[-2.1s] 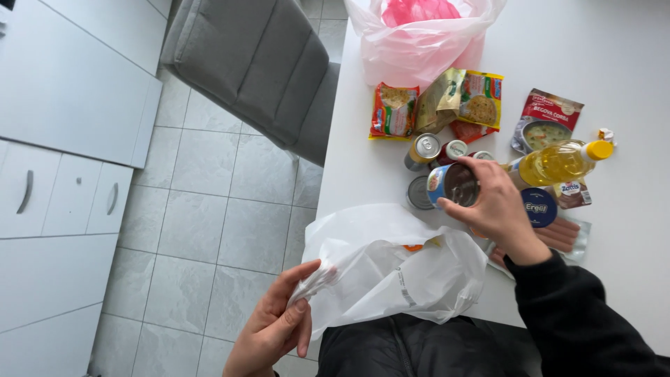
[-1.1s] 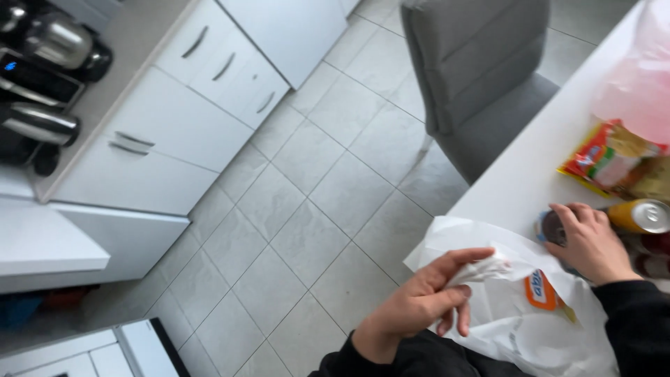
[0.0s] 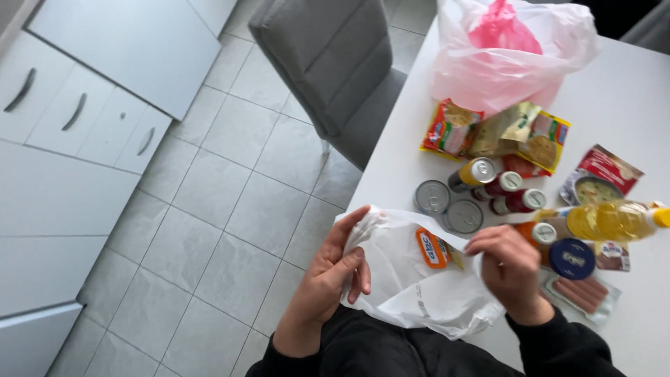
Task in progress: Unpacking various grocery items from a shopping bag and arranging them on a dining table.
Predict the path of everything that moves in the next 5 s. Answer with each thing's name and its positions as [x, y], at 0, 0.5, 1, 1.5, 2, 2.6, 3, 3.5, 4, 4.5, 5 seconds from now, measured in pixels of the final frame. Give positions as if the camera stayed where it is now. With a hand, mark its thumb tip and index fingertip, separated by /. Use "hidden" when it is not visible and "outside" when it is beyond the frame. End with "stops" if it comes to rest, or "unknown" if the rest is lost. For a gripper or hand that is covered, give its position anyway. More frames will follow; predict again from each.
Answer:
small white plastic bag: [414, 272] [421, 267] [426, 265] [431, 263] [444, 257] [437, 252] [431, 254] [416, 257] [406, 257] [409, 256] [411, 232]
orange abc tub: [430, 247] [430, 244] [424, 243] [443, 260] [550, 249] [486, 261] [481, 256] [492, 253] stops
yellow sachet: [452, 254] [452, 254] [452, 254] [452, 254] [452, 254] [452, 254] [452, 254] [452, 254] [424, 239] [432, 257] [510, 266]
left hand: [360, 252]/[366, 209] [377, 244]/[384, 203] [375, 246]/[384, 205] [377, 237]/[383, 197] [376, 225]/[382, 186] [365, 239]/[372, 192] [364, 253]/[372, 204] [362, 258]/[366, 208] [356, 261]/[361, 214] [352, 250]/[354, 201] [336, 244]/[333, 182]
right hand: [486, 238]/[468, 249] [440, 256]/[446, 259] [445, 256]/[442, 252] [464, 274]/[466, 264] [559, 271]/[566, 270] [493, 281]/[497, 284] [481, 277]/[488, 271] [410, 265]/[416, 245] [411, 262]/[422, 240] [441, 283]/[428, 268] [519, 280]/[527, 261]

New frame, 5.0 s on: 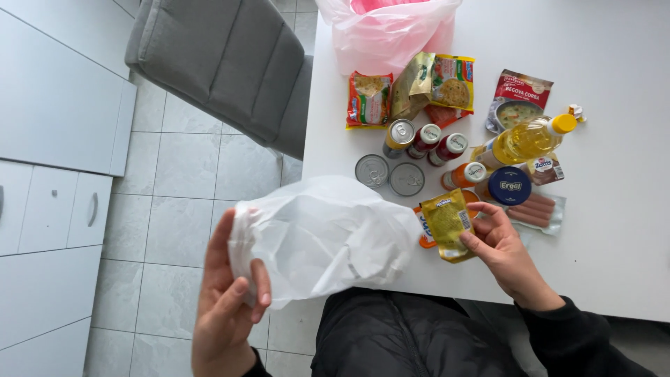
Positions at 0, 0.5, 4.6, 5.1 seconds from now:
small white plastic bag: [325, 236] [265, 225] [285, 71] outside
yellow sachet: [448, 224] [383, 237] hidden hidden
left hand: [245, 279]/[229, 214] [190, 300]/[163, 236] [263, 61]/[286, 59] outside
right hand: [463, 233]/[466, 212] [399, 244]/[393, 239] unknown

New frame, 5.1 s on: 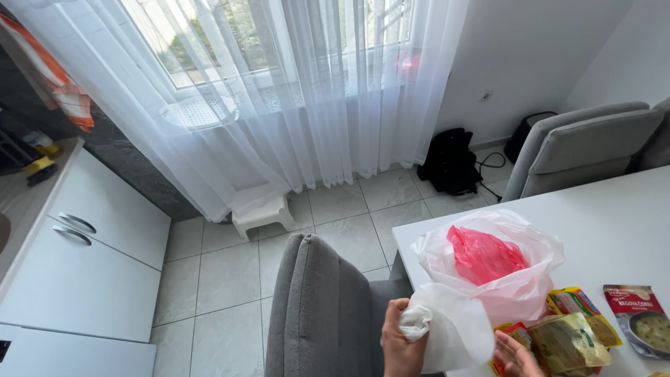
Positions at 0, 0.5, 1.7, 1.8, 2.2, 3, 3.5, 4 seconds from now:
small white plastic bag: [448, 327] [466, 347] [511, 337] [514, 337] [515, 334] [504, 292] [504, 247] hidden
large white bag with pink bag inside: [492, 262] [492, 262] [492, 262] [492, 262] [492, 262] [492, 262] [479, 267] [489, 275]
left hand: [433, 324]/[417, 311] [461, 355]/[465, 344] [435, 305]/[443, 304] [434, 304]/[442, 303] [432, 299]/[439, 299] [421, 285]/[420, 267] [433, 256]/[426, 250] [448, 268]/[445, 248]
right hand: [516, 341]/[495, 334] [459, 357]/[460, 333] unknown

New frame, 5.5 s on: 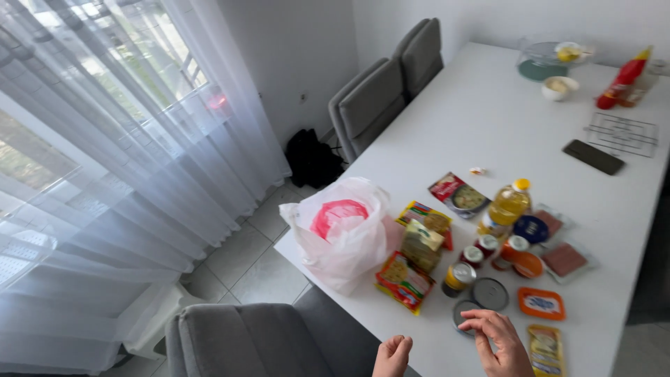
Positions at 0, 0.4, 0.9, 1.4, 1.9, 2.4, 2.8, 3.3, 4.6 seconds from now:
left hand: [410, 336]/[397, 352] outside outside outside outside outside outside [651, 300]/[642, 299] [564, 250]/[554, 240]
right hand: [479, 327]/[461, 328] outside outside outside outside outside outside outside [564, 234]/[545, 212]

